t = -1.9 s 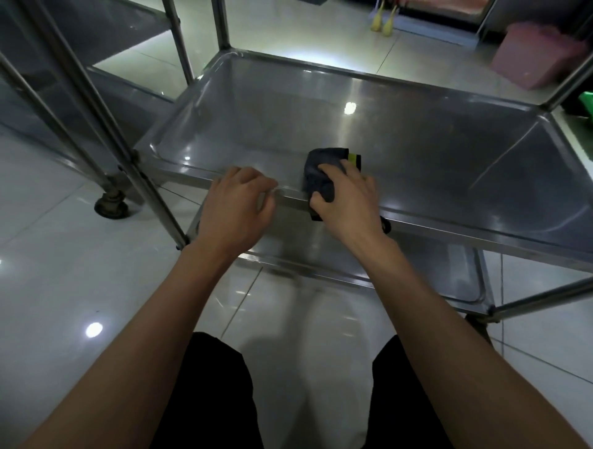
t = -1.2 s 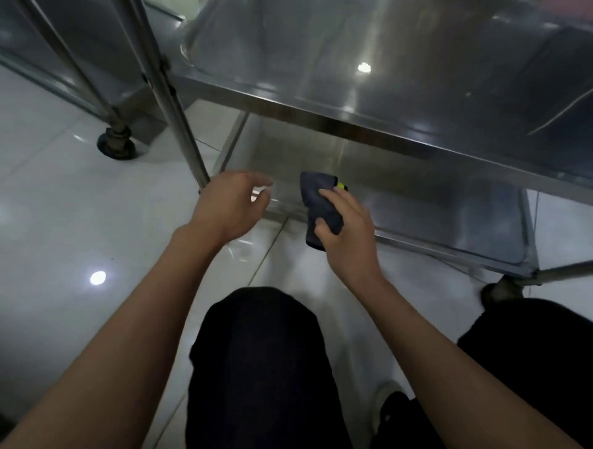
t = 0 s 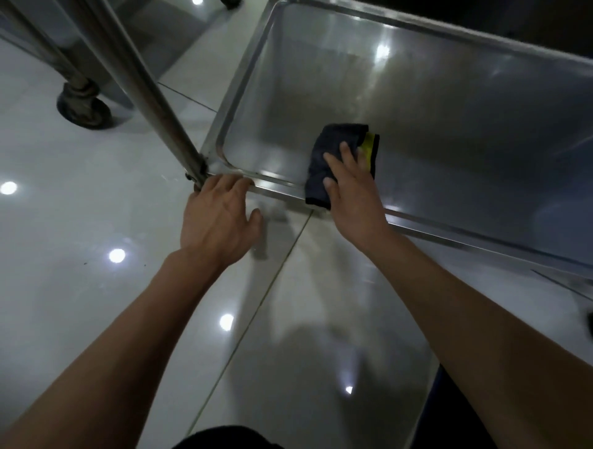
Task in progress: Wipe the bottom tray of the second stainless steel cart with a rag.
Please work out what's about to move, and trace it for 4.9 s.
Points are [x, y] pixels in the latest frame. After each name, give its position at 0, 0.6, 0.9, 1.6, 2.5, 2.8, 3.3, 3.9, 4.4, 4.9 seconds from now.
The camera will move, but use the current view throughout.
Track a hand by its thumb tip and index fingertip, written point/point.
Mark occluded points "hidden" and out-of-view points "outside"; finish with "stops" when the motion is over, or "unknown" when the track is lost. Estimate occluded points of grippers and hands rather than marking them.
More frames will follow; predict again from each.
dark rag with yellow stripe: [341, 163] [246, 126] [298, 137] [480, 195] [343, 120] [273, 97] [335, 109] [461, 158] [464, 203] [498, 208]
left hand: [253, 211]/[247, 185] [242, 209]/[243, 182] [257, 207]/[246, 181] [373, 203]/[369, 188] [293, 175]/[291, 160] [288, 178]/[286, 159] [305, 177]/[301, 164] [396, 224]/[395, 205] [395, 222]/[400, 205] [437, 244]/[447, 230]
right hand: [330, 176]/[329, 151] [238, 145]/[229, 113] [291, 152]/[286, 122] [475, 211]/[473, 185] [332, 130]/[335, 101] [265, 107]/[261, 82] [331, 118]/[326, 93] [460, 173]/[455, 148] [458, 219]/[452, 196] [496, 227]/[490, 205]

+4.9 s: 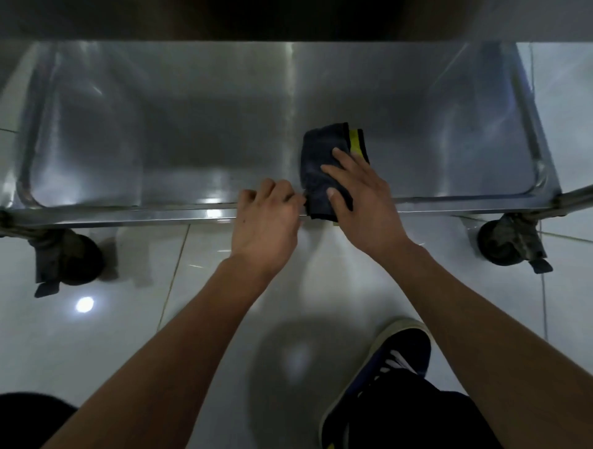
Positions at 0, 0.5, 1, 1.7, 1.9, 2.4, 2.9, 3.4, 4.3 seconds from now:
dark rag with yellow stripe: [332, 169] [360, 171] [425, 166] [503, 160] [435, 148] [294, 127] [447, 125] [486, 117] [303, 107]
left hand: [289, 221]/[295, 204] [281, 214]/[286, 206] [338, 204]/[342, 190] [331, 185]/[335, 176] [296, 184]/[290, 177] [275, 191]/[277, 185] [365, 170]/[368, 157] [370, 162]/[369, 153] [282, 182]/[279, 177]
right hand: [333, 189]/[327, 167] [362, 190]/[353, 169] [433, 187]/[422, 166] [501, 175]/[496, 147] [431, 158]/[424, 133] [298, 150]/[285, 125] [452, 130]/[442, 109] [483, 118]/[480, 96] [305, 120]/[292, 95]

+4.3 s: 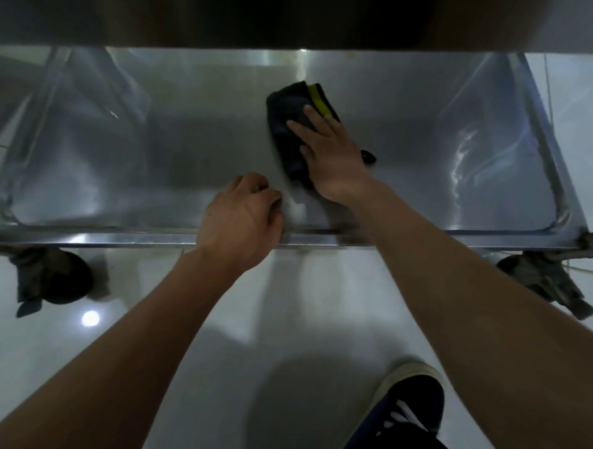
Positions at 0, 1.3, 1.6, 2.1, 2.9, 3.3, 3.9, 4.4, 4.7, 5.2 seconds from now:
dark rag with yellow stripe: [302, 130] [523, 199] [541, 202] [424, 221] outside hidden hidden hidden hidden hidden
left hand: [275, 208]/[274, 203] [351, 248]/[350, 227] [350, 251]/[350, 227] [362, 247]/[360, 227] outside unknown
right hand: [304, 143]/[290, 118] [519, 222]/[520, 195] [524, 222]/[532, 193] [428, 261]/[420, 228] outside unknown

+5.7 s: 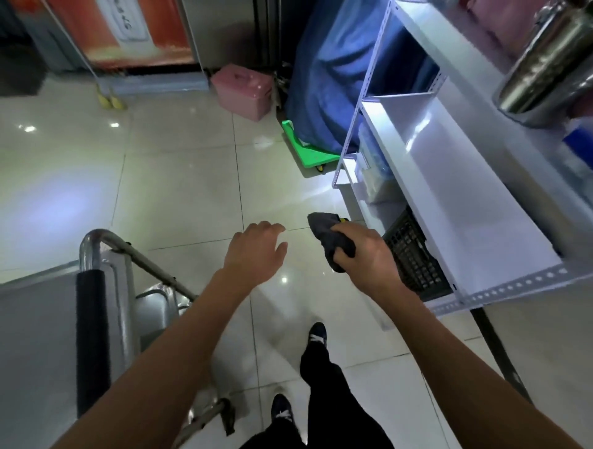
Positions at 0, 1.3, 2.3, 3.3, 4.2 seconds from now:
dark rag with yellow stripe: [332, 239] [104, 90] outside outside [22, 323]
left hand: [283, 240]/[281, 226] [76, 115]/[68, 114] outside [9, 225]/[17, 237] [69, 301]/[70, 312]
right hand: [341, 250]/[333, 237] [115, 92]/[99, 85] outside outside [20, 318]/[19, 327]

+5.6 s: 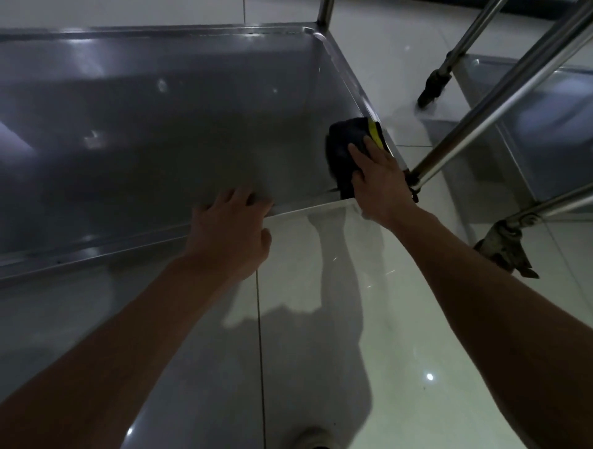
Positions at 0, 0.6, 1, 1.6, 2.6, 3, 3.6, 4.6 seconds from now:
dark rag with yellow stripe: [355, 156] [258, 177] [137, 201] [136, 250] [364, 219] [295, 194] [129, 202] [335, 174]
left hand: [262, 231]/[266, 207] [157, 243]/[158, 223] [94, 279]/[107, 252] [55, 329]/[70, 306] [233, 271]/[235, 264] [153, 257]/[148, 245] [105, 266]/[122, 257] [231, 224]/[231, 219]
right hand: [354, 175]/[355, 165] [251, 195]/[250, 167] [138, 226]/[125, 191] [142, 277]/[136, 245] [361, 233]/[364, 203] [284, 199]/[283, 168] [138, 219]/[129, 202] [332, 172]/[326, 149]

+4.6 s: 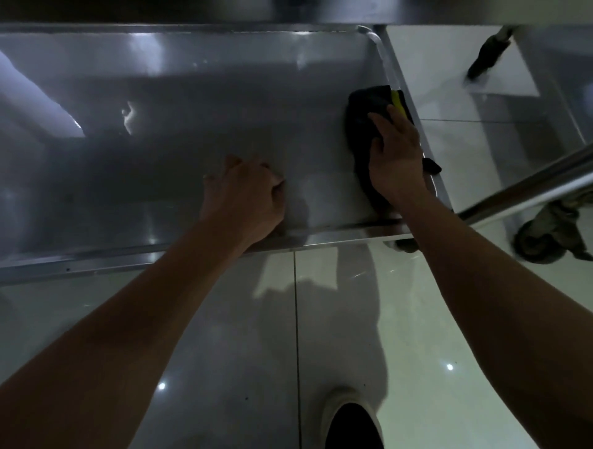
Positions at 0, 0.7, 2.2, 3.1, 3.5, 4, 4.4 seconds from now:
dark rag with yellow stripe: [381, 141] [196, 136] [285, 204] [290, 195] [163, 214] outside outside
left hand: [280, 184]/[277, 182] [178, 207]/[189, 199] [143, 271]/[151, 266] [203, 266]/[210, 252] outside outside outside
right hand: [378, 138]/[373, 115] [201, 152]/[182, 134] [289, 228]/[284, 196] [285, 218]/[286, 188] [154, 245]/[155, 204] outside outside

